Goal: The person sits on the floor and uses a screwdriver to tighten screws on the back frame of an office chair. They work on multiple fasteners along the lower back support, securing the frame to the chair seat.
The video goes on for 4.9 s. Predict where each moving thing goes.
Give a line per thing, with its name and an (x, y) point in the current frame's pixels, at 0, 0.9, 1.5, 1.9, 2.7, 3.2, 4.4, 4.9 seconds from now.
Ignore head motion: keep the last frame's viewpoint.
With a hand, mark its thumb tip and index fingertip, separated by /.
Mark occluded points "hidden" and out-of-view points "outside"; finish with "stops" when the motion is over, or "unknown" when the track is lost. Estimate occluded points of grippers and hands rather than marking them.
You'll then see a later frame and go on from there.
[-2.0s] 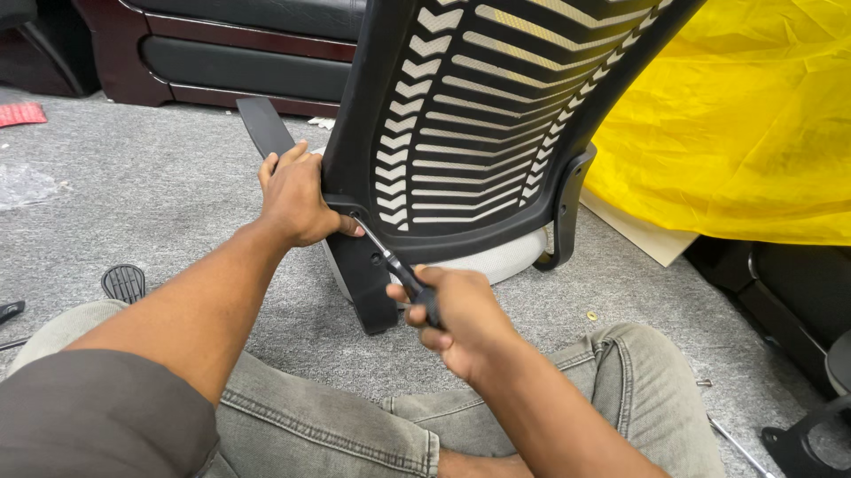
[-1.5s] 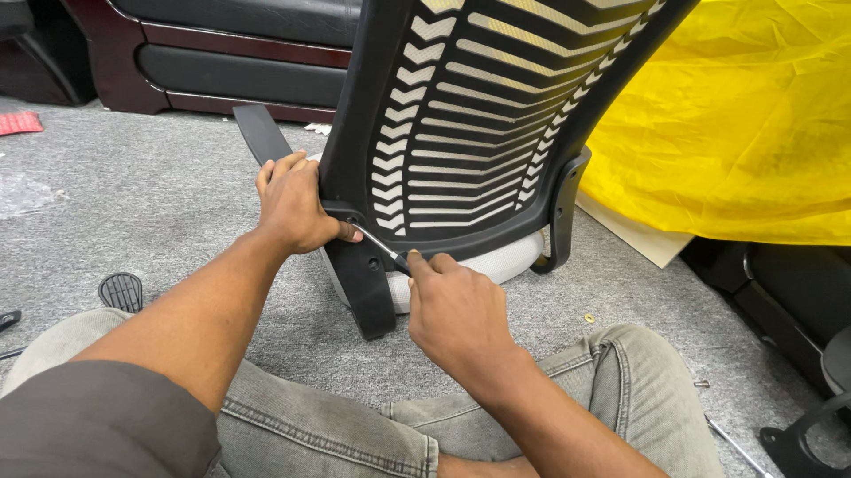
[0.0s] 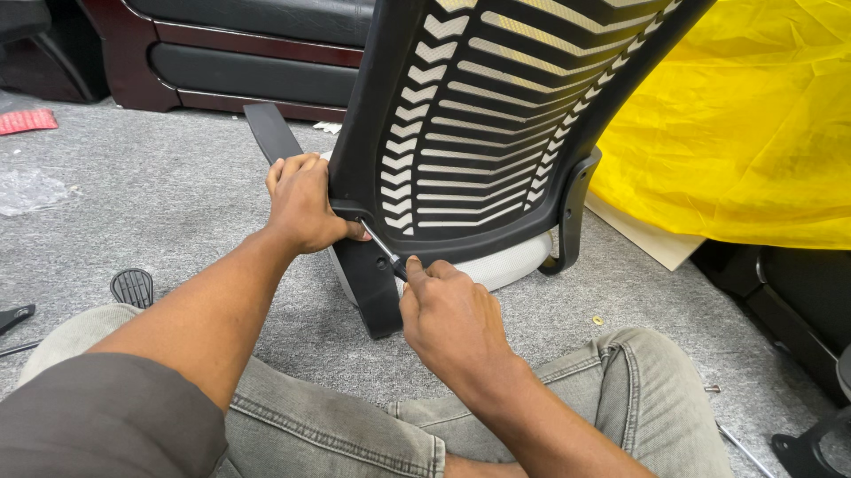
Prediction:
right hand: (410, 287)/(414, 259) (397, 298)/(399, 304) (422, 279)/(405, 288) (434, 292)/(437, 288) (420, 296)/(421, 278) (435, 278)/(414, 286) (401, 283)/(391, 293) (419, 287)/(406, 298)

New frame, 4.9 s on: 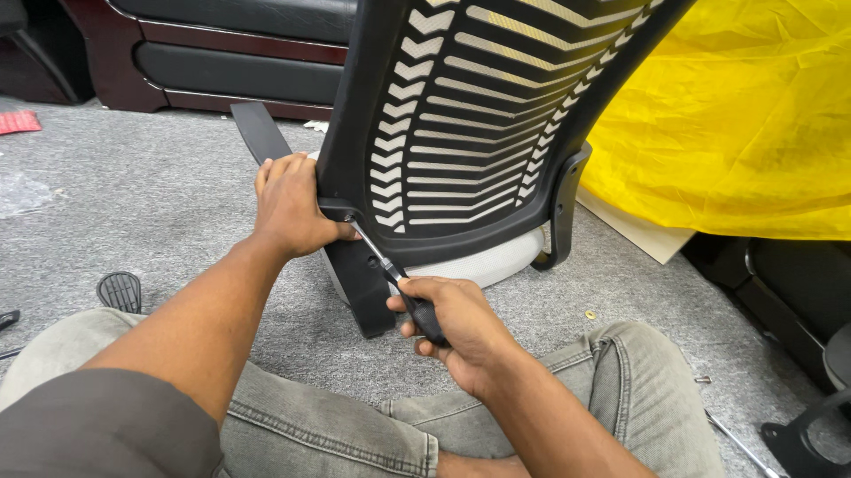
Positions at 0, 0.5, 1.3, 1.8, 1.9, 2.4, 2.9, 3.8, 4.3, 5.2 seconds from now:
black-handled flathead screwdriver: (396, 278) (492, 283) (691, 310) (768, 361) (784, 375) (777, 407) (715, 389) (710, 373) (709, 293) (539, 285)
small metal screw: (348, 218) (373, 237) stops
left hand: (356, 236)/(324, 171) (388, 253)/(332, 193) (562, 291)/(560, 285) (672, 320)/(663, 309) (687, 324)/(679, 312) (710, 349)/(702, 333) (696, 351)/(682, 336) (673, 332)/(665, 326) (585, 300)/(580, 292) (375, 242)/(355, 257)
right hand: (408, 284)/(396, 295) (506, 300)/(490, 292) (661, 323)/(660, 321) (738, 369)/(734, 366) (751, 381)/(749, 380) (745, 414)/(746, 415) (697, 400)/(702, 402) (687, 379)/(690, 384) (682, 300)/(684, 303) (518, 295)/(515, 295)

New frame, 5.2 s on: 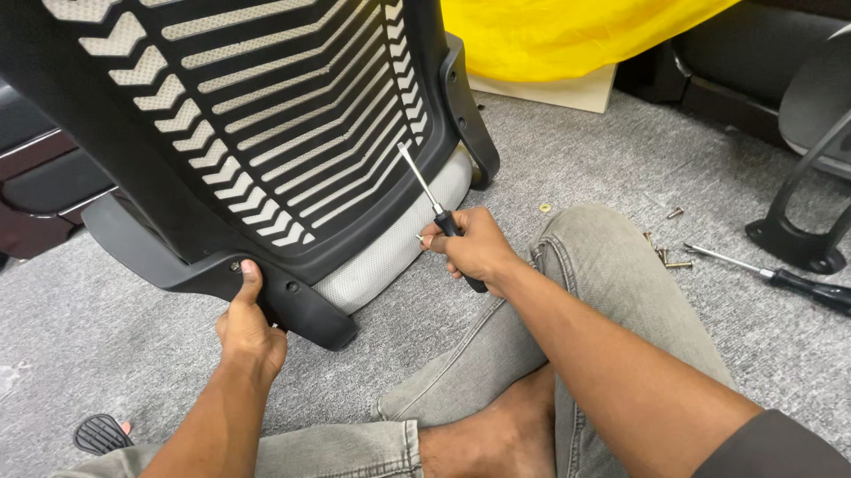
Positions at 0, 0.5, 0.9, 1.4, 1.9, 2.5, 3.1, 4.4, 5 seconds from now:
black-handled flathead screwdriver: (444, 220) (420, 242) (411, 295) (425, 286) (428, 274) (436, 275) (400, 286) (292, 268) (294, 274)
small metal screw: (420, 238) (409, 300) hidden hidden hidden hidden hidden (261, 287) (262, 286)
right hand: (425, 242)/(426, 242) (406, 266)/(406, 264) (428, 310)/(422, 309) (432, 302)/(420, 277) (448, 287)/(436, 273) (442, 291)/(454, 274) (387, 315)/(397, 307) (272, 287)/(287, 287) (274, 285)/(282, 292)

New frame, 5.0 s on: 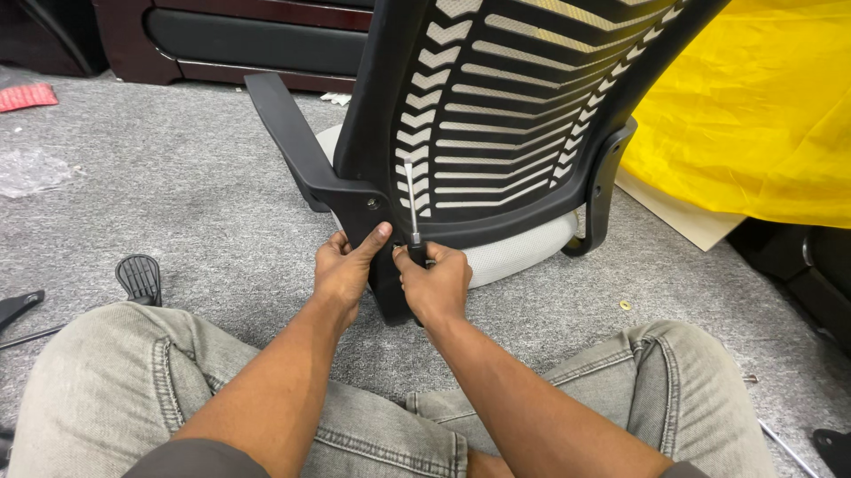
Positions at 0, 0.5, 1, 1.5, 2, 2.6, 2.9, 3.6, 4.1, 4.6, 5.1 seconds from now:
black-handled flathead screwdriver: (418, 250) (409, 250) (424, 253) (440, 280) (448, 306) (450, 298) (448, 295) (454, 296) (444, 296) (437, 303) (444, 301)
left hand: (388, 228)/(372, 234) (383, 226)/(374, 234) (393, 256)/(371, 232) stops
right hand: (396, 251)/(397, 261) (399, 255)/(403, 254) (400, 250)/(405, 273) (450, 308)/(456, 274) (457, 326)/(459, 299) (463, 321)/(461, 302) (464, 321)/(460, 297) (474, 320)/(477, 295) (462, 326)/(469, 315) (476, 316)/(451, 323) (460, 335)/(460, 298)

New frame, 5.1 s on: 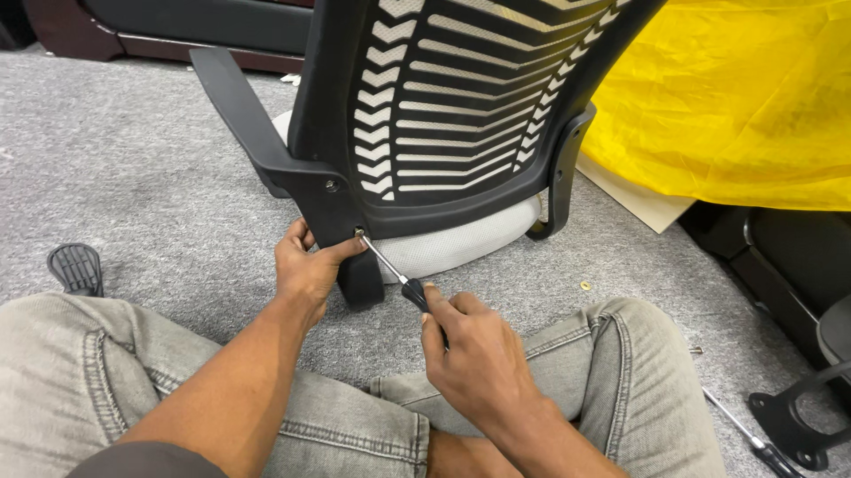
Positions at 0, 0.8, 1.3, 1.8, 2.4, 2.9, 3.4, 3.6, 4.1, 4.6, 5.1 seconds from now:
black-handled flathead screwdriver: (412, 288) (406, 297) (405, 296) (414, 285) (408, 293) (415, 300) (416, 299) (418, 299) (417, 302) stops
left hand: (361, 246)/(337, 220) (357, 250)/(342, 225) (358, 246)/(343, 227) (358, 245)/(341, 227) (341, 211)/(328, 208) (357, 224)/(331, 215) (349, 215)/(255, 175) (336, 173)/(223, 104) (367, 27)/(336, 50) (365, 53)/(320, 60) (367, 197)/(313, 209)
right hand: (429, 321)/(429, 285) (437, 308)/(430, 316) (413, 322)/(419, 297) (428, 309)/(432, 285) (436, 310)/(424, 315) (426, 326)/(425, 315) (429, 326)/(427, 310) (430, 324)/(428, 310) (430, 327)/(427, 311) (428, 330)/(425, 321) (428, 334)/(422, 321)

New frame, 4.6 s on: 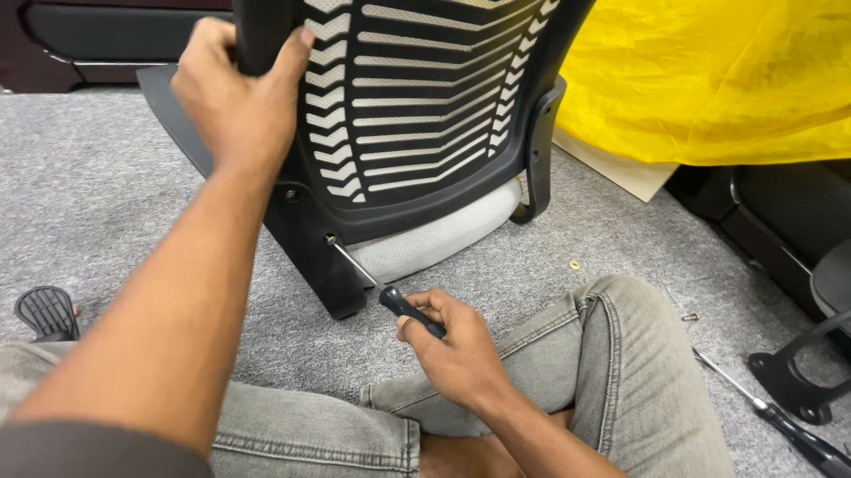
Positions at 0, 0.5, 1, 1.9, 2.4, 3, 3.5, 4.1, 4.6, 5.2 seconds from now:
black-handled flathead screwdriver: (390, 297) (392, 299) (390, 297) (387, 299) (397, 304) (405, 273) (412, 271) (410, 265) (400, 257) (418, 225)
small metal screw: (331, 239) (331, 239) (329, 240) (329, 239) (327, 242) (328, 238) (335, 242) (378, 282) (364, 273) (373, 221)
left hand: (299, 42)/(253, 55) (330, 192)/(278, 211) (323, 205)/(288, 212) (327, 246)/(302, 225) (324, 247)/(303, 228) (332, 239)/(248, 215) (339, 247)/(332, 245) (372, 285)/(373, 275) (332, 248)/(287, 244) (325, 203)/(279, 199)
right hand: (405, 322)/(403, 312) (405, 326)/(400, 313) (406, 323)/(405, 304) (410, 312)/(400, 312) (418, 326)/(410, 323) (415, 300)/(415, 296) (421, 290)/(418, 293) (384, 296)/(385, 284) (368, 281)/(369, 281) (384, 227)/(381, 225)

